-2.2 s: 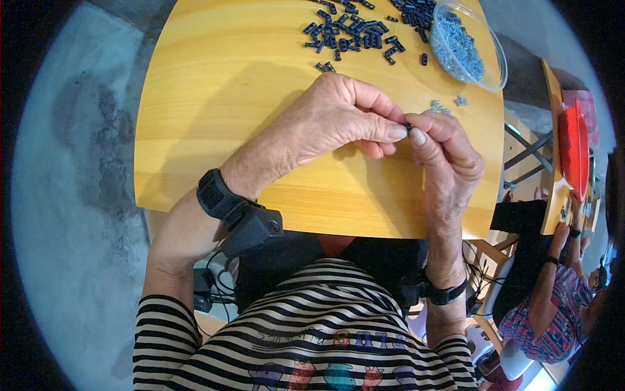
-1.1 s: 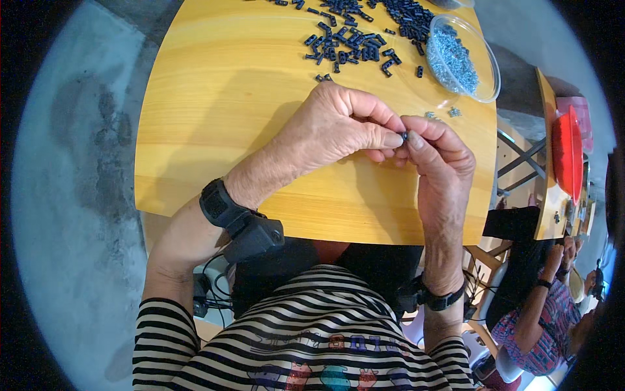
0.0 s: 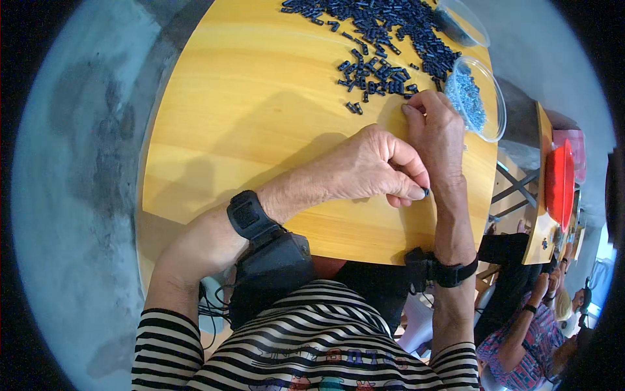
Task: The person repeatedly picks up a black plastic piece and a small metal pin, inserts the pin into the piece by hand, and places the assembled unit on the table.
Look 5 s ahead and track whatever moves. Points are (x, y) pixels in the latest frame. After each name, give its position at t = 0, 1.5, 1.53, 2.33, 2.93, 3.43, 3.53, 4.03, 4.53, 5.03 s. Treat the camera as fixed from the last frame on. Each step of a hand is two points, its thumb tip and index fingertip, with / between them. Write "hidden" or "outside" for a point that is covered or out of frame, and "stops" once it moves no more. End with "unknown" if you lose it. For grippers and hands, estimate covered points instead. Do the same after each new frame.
small black plastic piece: (426, 192) (420, 163) (420, 163) (415, 165) (413, 170) (414, 167) (415, 166) (417, 167) (406, 164) (397, 161)
small black plastic piece: (406, 100) (428, 165) (428, 165) (424, 166) (422, 166) (423, 162) (424, 161) (423, 167) (410, 167) (402, 163)
left hand: (419, 195)/(420, 190) (413, 167)/(412, 159) (413, 167)/(412, 160) (414, 169)/(410, 165) (415, 159)/(417, 161) (414, 160)/(414, 160) (414, 160)/(415, 159) (417, 175)/(417, 165) (404, 169)/(409, 160) (401, 169)/(400, 161)
right hand: (411, 108)/(417, 104) (436, 155)/(430, 157) (435, 156)/(430, 157) (422, 154)/(419, 149) (432, 153)/(425, 151) (444, 146)/(424, 151) (451, 145)/(428, 149) (432, 156)/(426, 154) (414, 162)/(414, 156) (406, 160)/(407, 157)

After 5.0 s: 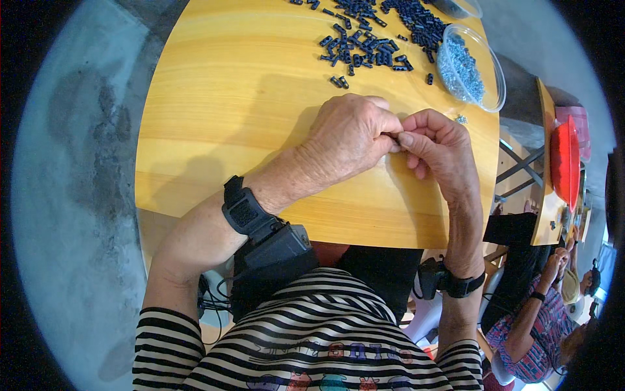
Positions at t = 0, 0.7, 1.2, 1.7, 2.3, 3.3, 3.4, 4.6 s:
small black plastic piece: (391, 135) (394, 135) (395, 136) hidden hidden (396, 137) (397, 137) (397, 154)
right hand: (400, 134)/(401, 131) (399, 132)/(399, 132) (459, 77)/(432, 79) (447, 62)/(397, 44) (412, 84)/(365, 67) (468, 68)/(403, 51) (481, 71)/(419, 51) (393, 162)/(403, 156)

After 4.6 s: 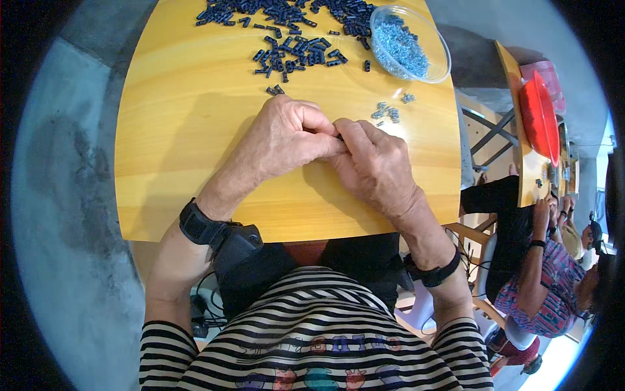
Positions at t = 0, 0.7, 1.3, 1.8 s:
left hand: (335, 148)/(328, 144) (250, 70)/(251, 67) (265, 102)/(267, 89) (280, 93)/(278, 83)
right hand: (338, 147)/(344, 138) (482, 145)/(487, 136) (470, 149)/(470, 135) (378, 132)/(376, 111)

